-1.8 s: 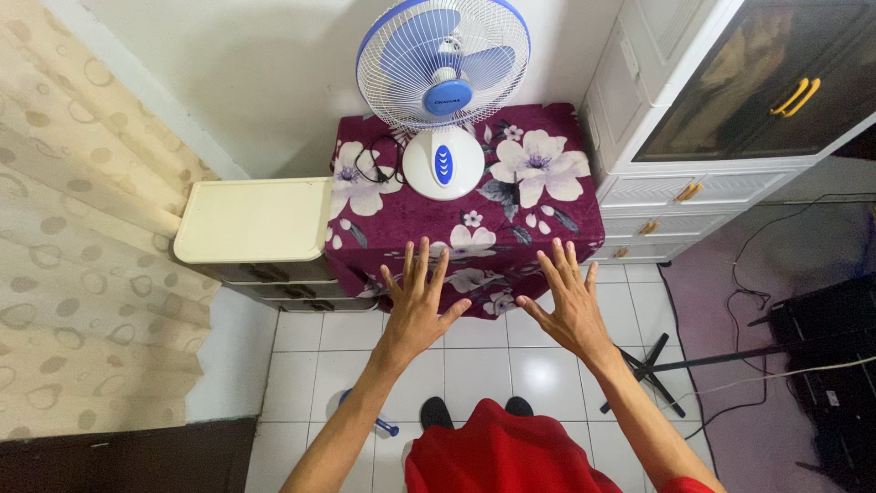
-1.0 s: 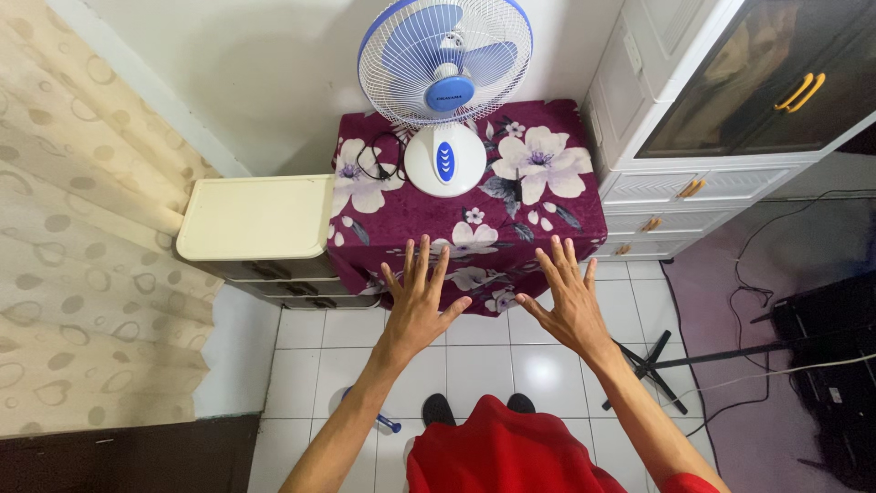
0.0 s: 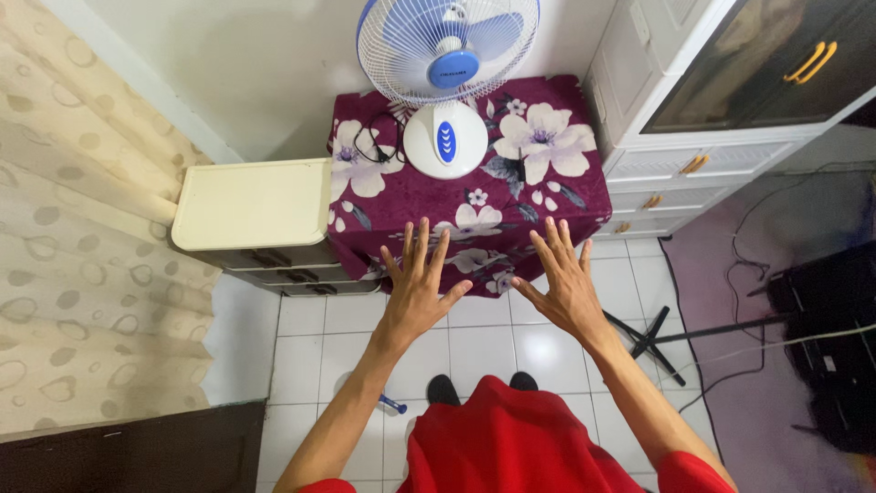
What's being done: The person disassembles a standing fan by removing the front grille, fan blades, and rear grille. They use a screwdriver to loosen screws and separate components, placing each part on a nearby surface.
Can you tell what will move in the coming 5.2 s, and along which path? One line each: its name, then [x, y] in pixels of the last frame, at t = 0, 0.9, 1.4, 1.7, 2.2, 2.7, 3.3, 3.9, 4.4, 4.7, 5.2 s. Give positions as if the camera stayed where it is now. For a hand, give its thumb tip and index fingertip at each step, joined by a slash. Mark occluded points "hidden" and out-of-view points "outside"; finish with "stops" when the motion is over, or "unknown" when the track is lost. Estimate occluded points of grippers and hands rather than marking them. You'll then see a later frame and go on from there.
white and blue table fan: [448, 63] [448, 63] [448, 63] [448, 63] [428, 36] [417, 25] [390, 17] [375, 5] [381, 30] [377, 38] [365, 44]
left hand: [471, 287]/[446, 232] [449, 234]/[428, 181] [456, 125]/[426, 77] [442, 65]/[400, 13] [433, 44]/outside [413, 33]/outside [383, 42]/[339, 3] [412, 51]/[339, 9] [377, 83]/[327, 32] [376, 101]/[325, 56] [372, 109]/[318, 79]
right hand: [511, 284]/[533, 231] [494, 240]/[511, 195] [520, 105]/[543, 61] [508, 57]/outside [485, 55]/[494, 1] [465, 46]/outside [403, 37]/outside [395, 39]/[398, 14] [432, 77]/[432, 75] [442, 88]/[441, 87] [450, 99]/[449, 98]

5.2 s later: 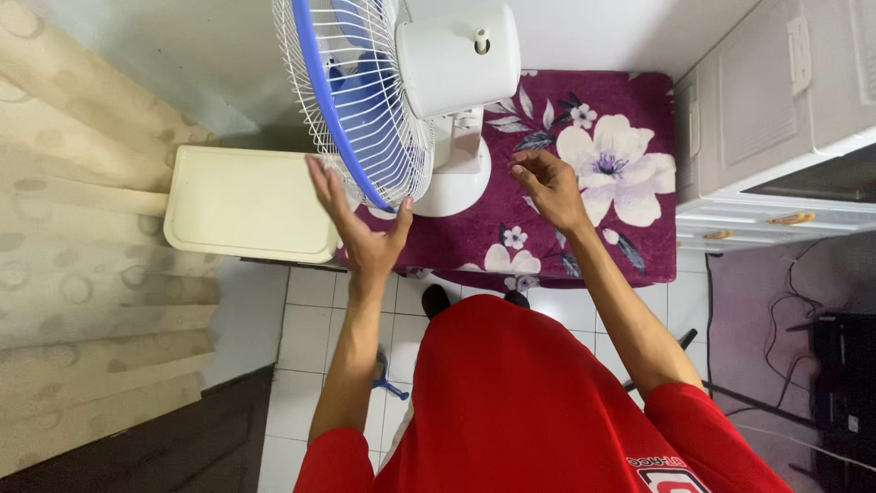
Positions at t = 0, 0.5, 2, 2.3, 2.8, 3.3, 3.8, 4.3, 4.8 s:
white and blue table fan: [408, 96] [402, 75] [426, 84] [424, 99] [424, 90] [435, 94] [455, 80] [465, 48] [463, 39]
left hand: [408, 201]/[335, 173] [466, 182]/[461, 162] [493, 159]/[485, 126] [493, 165]/[480, 129] [473, 261]/[469, 234] [447, 172]/[370, 138] [460, 124]/[388, 71] [471, 101]/[400, 44] [467, 106]/[393, 49]
right hand: [517, 169]/[515, 161] [517, 165]/[513, 163] [494, 122]/[495, 109] [492, 130]/[489, 121] [503, 152]/[510, 148] [485, 127]/[491, 140] [499, 101]/[506, 121] [508, 80]/[516, 98] [509, 95]/[516, 95]

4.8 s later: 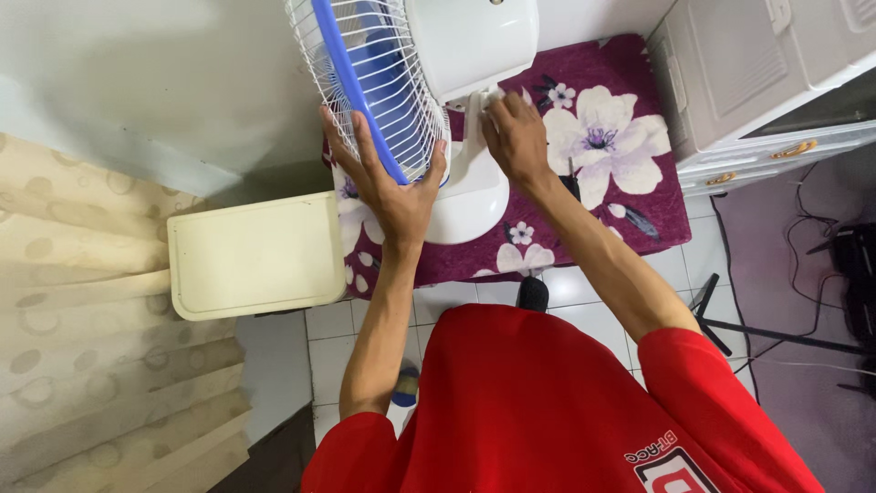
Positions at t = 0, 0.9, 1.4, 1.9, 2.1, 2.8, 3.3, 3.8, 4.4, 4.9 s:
white and blue table fan: [424, 85] [423, 103] [420, 108] [415, 106] [412, 104] [411, 110] [409, 108] [413, 110] stops
left hand: [445, 146]/[356, 119] [442, 179]/[364, 163] [436, 191]/[382, 166] [438, 184]/[368, 161] [434, 189]/[365, 167] [431, 188]/[365, 164] [432, 190]/[364, 168] [441, 195]/[332, 176] [437, 192]/[335, 170] [437, 193]/[345, 167]
right hand: [484, 116]/[491, 114] [480, 128]/[498, 132] [503, 122]/[476, 146] [475, 134]/[484, 144] [500, 122]/[471, 149] [476, 133]/[490, 142] [493, 128]/[474, 147] [474, 138]/[494, 146] [493, 127]/[480, 152] [474, 140]/[492, 145]

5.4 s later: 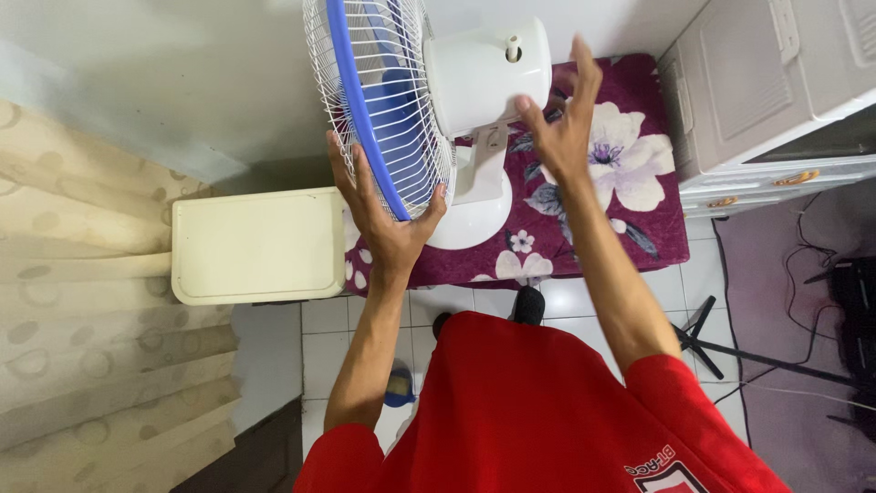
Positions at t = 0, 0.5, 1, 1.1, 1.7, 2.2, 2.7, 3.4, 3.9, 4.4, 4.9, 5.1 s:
white and blue table fan: [433, 104] [442, 105] [427, 107] [430, 106] [447, 105] [442, 93] [447, 97] [478, 89] [477, 102] [476, 109] [481, 89] [482, 80]
left hand: [445, 187]/[357, 155] [444, 179]/[367, 133] [431, 181]/[345, 143] [433, 182]/[346, 144] [470, 179]/[389, 139] [461, 176]/[378, 133] [457, 175]/[386, 115] [484, 153]/[442, 84] [494, 179]/[439, 118] [468, 184]/[403, 166] [479, 159]/[410, 129] [477, 149]/[410, 116]
right hand: [522, 104]/[581, 51] [521, 95]/[558, 35] [545, 124]/[537, 134] [512, 146]/[487, 170] [503, 129]/[503, 143] [473, 142]/[523, 112] [474, 150]/[503, 120] [520, 127]/[591, 62] [560, 79]/[583, 30] [564, 74]/[582, 28] [573, 60]/[606, 40] [516, 130]/[525, 123]

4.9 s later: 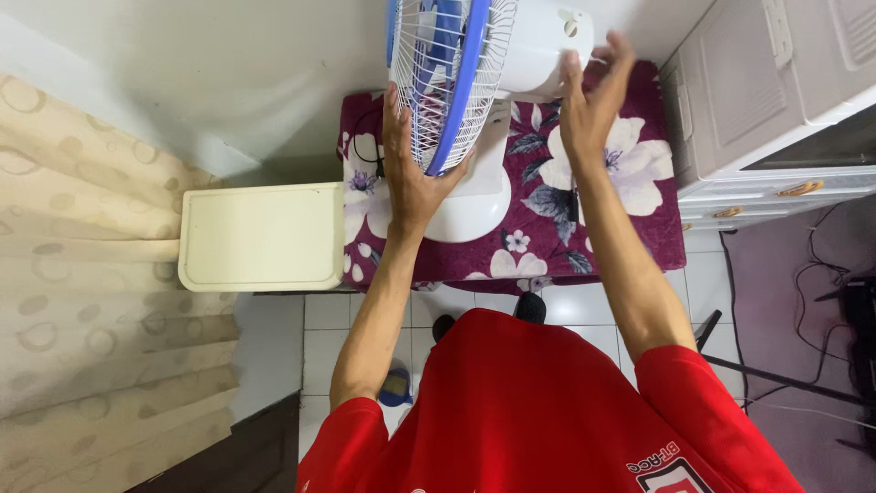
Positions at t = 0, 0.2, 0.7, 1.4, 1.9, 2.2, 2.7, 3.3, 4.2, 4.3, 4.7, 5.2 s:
white and blue table fan: [476, 82] [477, 73] [477, 81] [474, 85] [475, 87] [478, 90] [475, 92] [477, 96] [468, 97] stops
left hand: [475, 151]/[407, 117] [473, 141]/[407, 105] [473, 141]/[408, 99] [464, 151]/[402, 108] [463, 161]/[398, 122] [463, 164]/[404, 126] [457, 167]/[398, 135] [458, 171]/[402, 142] [460, 178]/[399, 154] [459, 179]/[398, 155] [463, 185]/[400, 157] [466, 184]/[403, 157]
right hand: [569, 59]/[602, 41] [514, 127]/[522, 120] [490, 110]/[502, 127] [485, 116]/[499, 127] [482, 135]/[509, 110] [489, 125]/[499, 136] [485, 135]/[505, 132] [493, 127]/[478, 139] [502, 131]/[476, 125] [502, 132]/[474, 129] [480, 139]/[495, 126] [475, 134]/[474, 141]

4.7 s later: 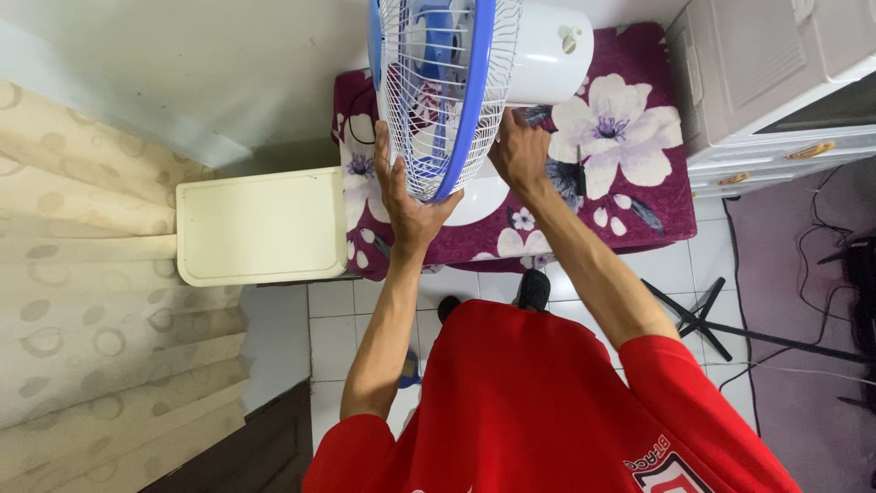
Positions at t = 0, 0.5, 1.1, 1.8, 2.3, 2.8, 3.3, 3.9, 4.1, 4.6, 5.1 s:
white and blue table fan: [469, 85] [468, 82] [475, 85] [477, 75] [477, 65] [475, 86] [466, 96] [500, 78] [505, 72] [509, 43] [505, 19]
left hand: [469, 182]/[401, 163] [472, 181]/[405, 163] [474, 184]/[408, 165] [479, 159]/[411, 123] [482, 147]/[417, 109] [483, 194]/[410, 167] [362, 126]/[342, 81] [386, 7]/outside [388, 11]/outside [377, 27]/[335, 8] [386, 54]/[350, 59]
right hand: [482, 127]/[499, 111] [477, 121]/[476, 127] [486, 130]/[509, 109] [494, 121]/[506, 122] [488, 108]/[505, 104] [497, 194]/[555, 122] [455, 219]/[571, 134] [534, 186]/[647, 134] [524, 197]/[649, 129] [692, 14]/outside outside

